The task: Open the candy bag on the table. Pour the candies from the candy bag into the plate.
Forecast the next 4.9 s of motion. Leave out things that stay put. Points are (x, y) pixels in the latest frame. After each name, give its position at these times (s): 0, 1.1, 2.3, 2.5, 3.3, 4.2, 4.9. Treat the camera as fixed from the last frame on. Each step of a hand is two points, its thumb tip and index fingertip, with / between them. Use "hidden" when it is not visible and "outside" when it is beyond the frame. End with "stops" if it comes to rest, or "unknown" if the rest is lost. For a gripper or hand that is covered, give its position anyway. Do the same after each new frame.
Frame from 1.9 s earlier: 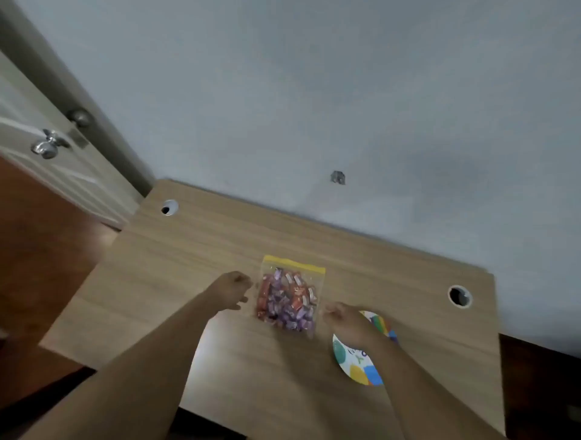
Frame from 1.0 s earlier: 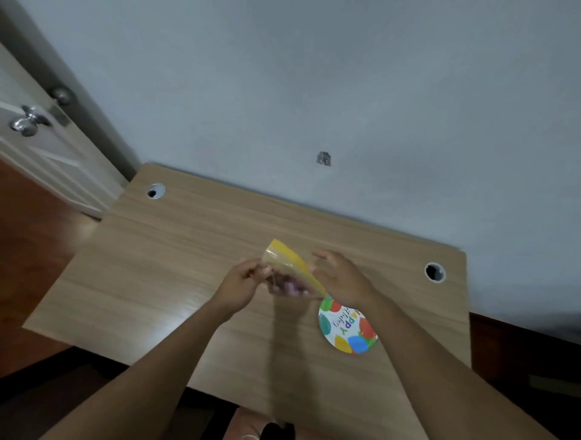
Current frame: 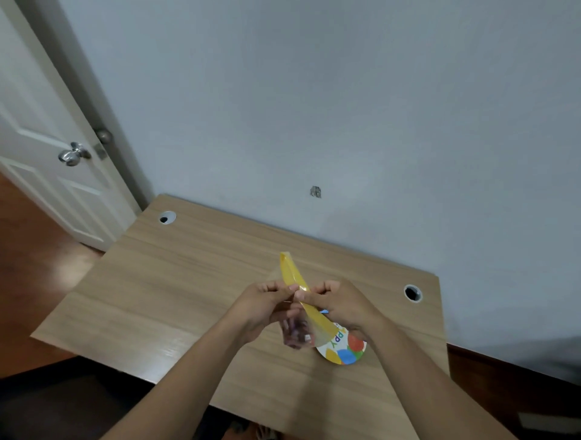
clear zip bag of candy with yellow seal: (301, 316) (305, 300) (330, 318) (332, 316) (345, 350) (341, 364) (341, 366)
left hand: (297, 288)/(296, 295) (272, 303)/(268, 296) (312, 299)/(311, 319) (318, 295)/(326, 310) (336, 334)/(334, 333) (334, 351)/(335, 363) (335, 352)/(331, 364)
right hand: (297, 295)/(308, 300) (335, 277)/(341, 278) (385, 286)/(343, 294) (365, 301)/(338, 311) (358, 347)/(352, 342) (351, 361)/(346, 367) (351, 365)/(352, 380)

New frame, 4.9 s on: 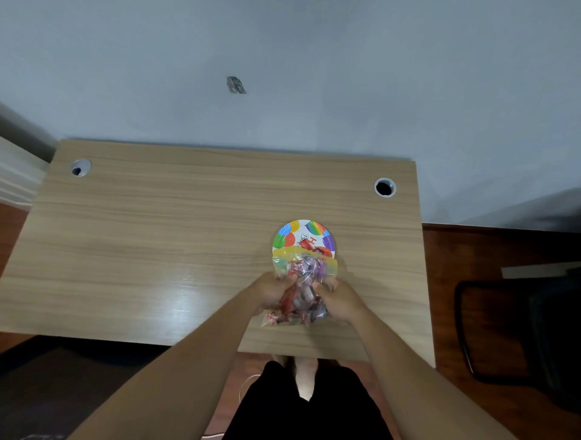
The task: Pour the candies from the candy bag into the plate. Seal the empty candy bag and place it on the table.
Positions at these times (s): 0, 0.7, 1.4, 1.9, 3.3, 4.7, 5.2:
clear zip bag of candy with yellow seal: (304, 286) (301, 287) (300, 287) (298, 281) (287, 231) (250, 217) (236, 218)
left hand: (295, 274)/(295, 285) (293, 278)/(291, 284) (290, 282)/(288, 288) (289, 277)/(288, 275) (239, 209)/(249, 212) (203, 185)/(204, 184) (188, 196)/(194, 196)
right hand: (313, 283)/(318, 295) (314, 281)/(320, 297) (313, 287)/(324, 298) (308, 285)/(314, 290) (310, 227)/(308, 231) (211, 193)/(219, 192) (191, 197)/(198, 199)

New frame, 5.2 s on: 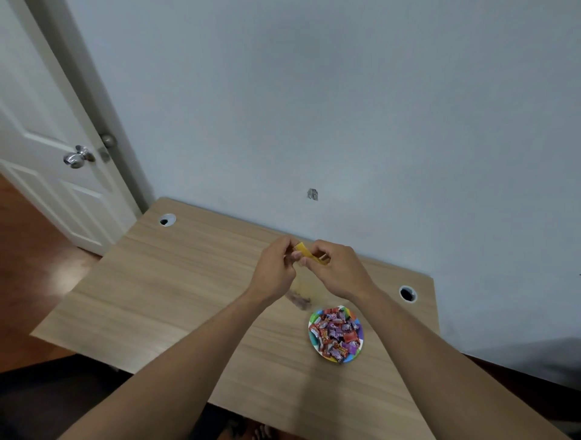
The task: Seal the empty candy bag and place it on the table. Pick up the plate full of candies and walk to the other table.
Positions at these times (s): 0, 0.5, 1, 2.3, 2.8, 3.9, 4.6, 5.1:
clear zip bag of candy with yellow seal: (309, 283) (297, 275) (281, 279) (259, 313) (262, 291) stops
colorful birthday paper plate: (336, 334) (336, 334) (336, 334) (336, 334) (336, 334) (337, 337) (353, 343) (411, 384)
left hand: (291, 258)/(297, 258) (280, 243)/(280, 246) (252, 246)/(254, 248) (226, 289)/(228, 292) (242, 276)/(238, 264) (308, 330)/(307, 330) (320, 332)/(323, 334) (373, 354)/(373, 356)
right hand: (301, 258)/(303, 260) (302, 260)/(307, 262) (301, 273)/(310, 277) (286, 307)/(299, 306) (355, 309)/(356, 310) (365, 347)/(363, 351) (386, 359)/(385, 366) (450, 416)/(446, 424)

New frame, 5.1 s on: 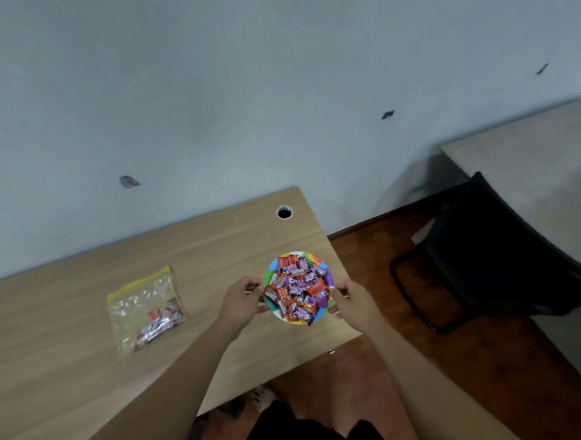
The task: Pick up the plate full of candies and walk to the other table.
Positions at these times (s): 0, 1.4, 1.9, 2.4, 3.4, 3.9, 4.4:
colorful birthday paper plate: (298, 288) outside outside outside outside outside outside
left hand: (260, 288)/(262, 289) outside outside outside outside outside outside
right hand: (331, 289)/(333, 295) outside outside outside outside outside outside

